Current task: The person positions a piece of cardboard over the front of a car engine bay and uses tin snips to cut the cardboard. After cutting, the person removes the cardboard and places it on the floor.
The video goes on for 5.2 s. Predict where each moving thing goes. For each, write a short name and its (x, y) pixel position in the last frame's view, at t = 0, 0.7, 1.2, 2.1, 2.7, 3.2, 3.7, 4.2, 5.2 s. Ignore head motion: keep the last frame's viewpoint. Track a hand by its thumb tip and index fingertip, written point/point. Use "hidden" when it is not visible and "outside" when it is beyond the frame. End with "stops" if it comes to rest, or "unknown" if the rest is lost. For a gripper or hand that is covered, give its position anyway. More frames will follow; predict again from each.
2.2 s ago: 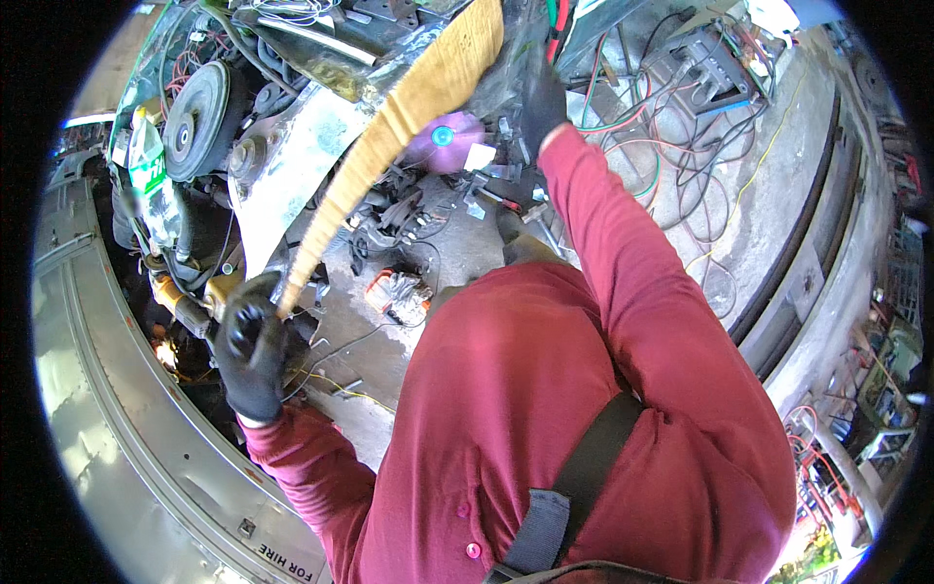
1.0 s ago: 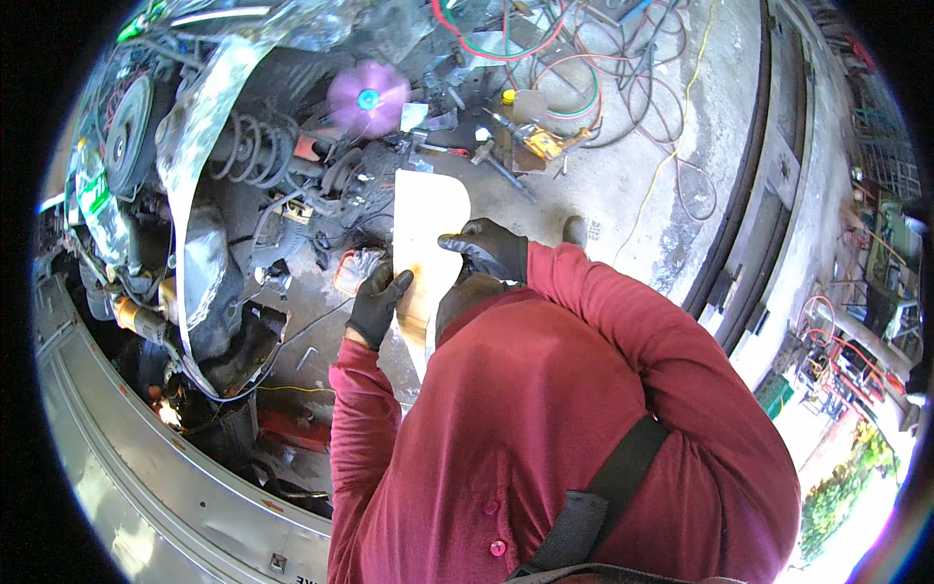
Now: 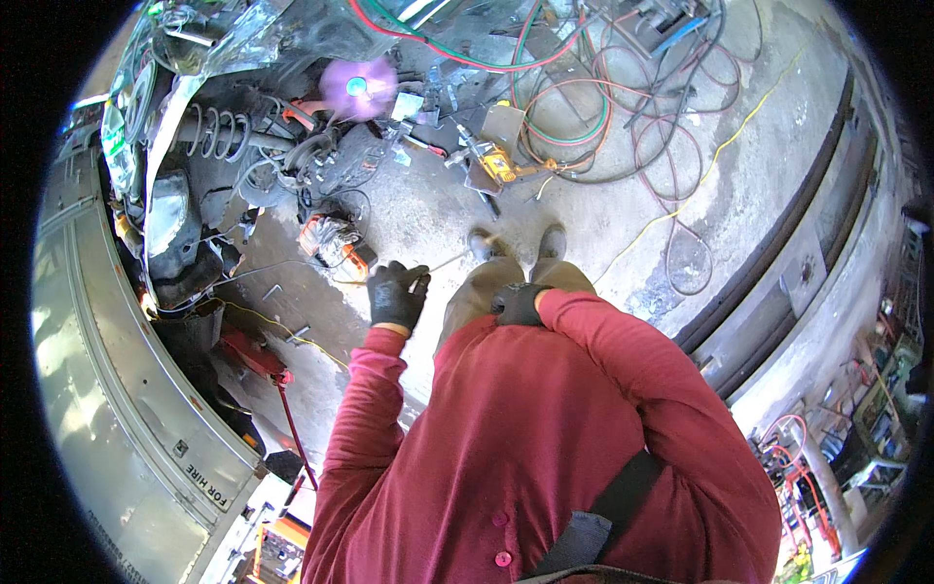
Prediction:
tapered cardboard template: (442, 264) (488, 274) (504, 304) (370, 321) (320, 181) (324, 146) (318, 141) (310, 140) (319, 134)
yellow electric drill: (492, 161) (492, 161) (492, 161) (492, 161) (492, 161) (492, 151) (518, 158) (585, 197) (529, 190)
left hand: (426, 278)/(423, 272) (492, 284)/(489, 276) (502, 326)/(493, 311) (366, 334)/(366, 321) (307, 204)/(305, 203) (309, 155)/(309, 140) (305, 148)/(303, 136) (299, 149)/(295, 135) (306, 143)/(306, 134)
right hand: (497, 329)/(496, 316) (519, 302)/(517, 299) (541, 303)/(538, 307) (401, 331)/(404, 336) (473, 217)/(485, 202) (492, 167)/(509, 132) (517, 172)/(540, 144) (572, 203)/(605, 203) (417, 225)/(409, 208)

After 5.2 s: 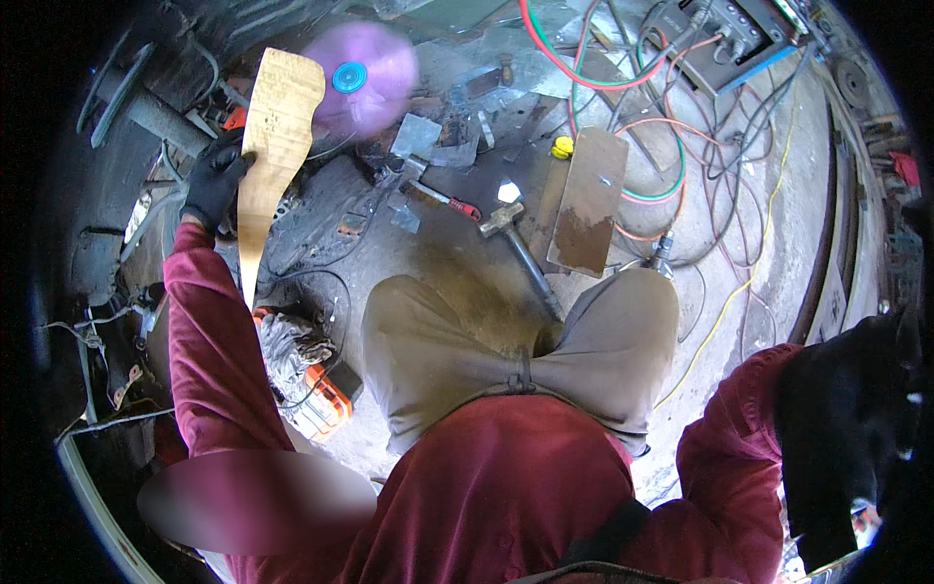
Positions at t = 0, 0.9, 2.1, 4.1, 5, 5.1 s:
clear amber-framed safety glasses: hidden (437, 430) (786, 118) outside hidden hidden
left hand: (249, 156)/(251, 141) (259, 141)/(262, 125) (250, 157)/(250, 139) unknown
right hand: (752, 363)/(755, 286) (594, 496)/(626, 437) (812, 158)/(821, 152) (738, 18)/(736, 7) unknown

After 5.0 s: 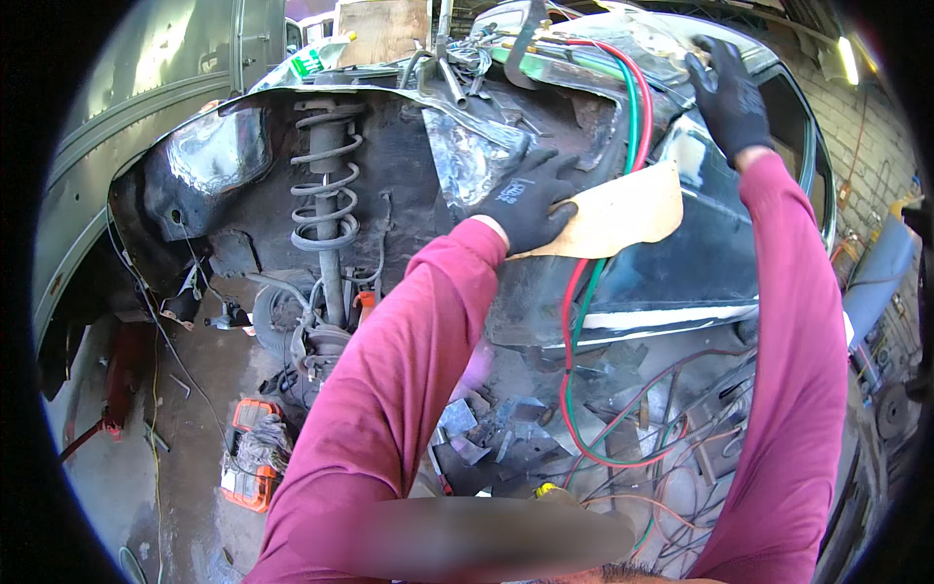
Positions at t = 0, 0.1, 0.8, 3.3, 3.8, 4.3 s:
tapered cardboard template: (616, 216) (619, 213) (593, 230) hidden (667, 299) (761, 344)
clear amber-framed safety glasses: (698, 70) (672, 50) hidden hidden hidden hidden
left hand: (567, 212)/(574, 192) (568, 212)/(576, 192) (584, 213)/(598, 184) unknown
right hand: (704, 72)/(715, 48) (666, 44)/(674, 23) unknown

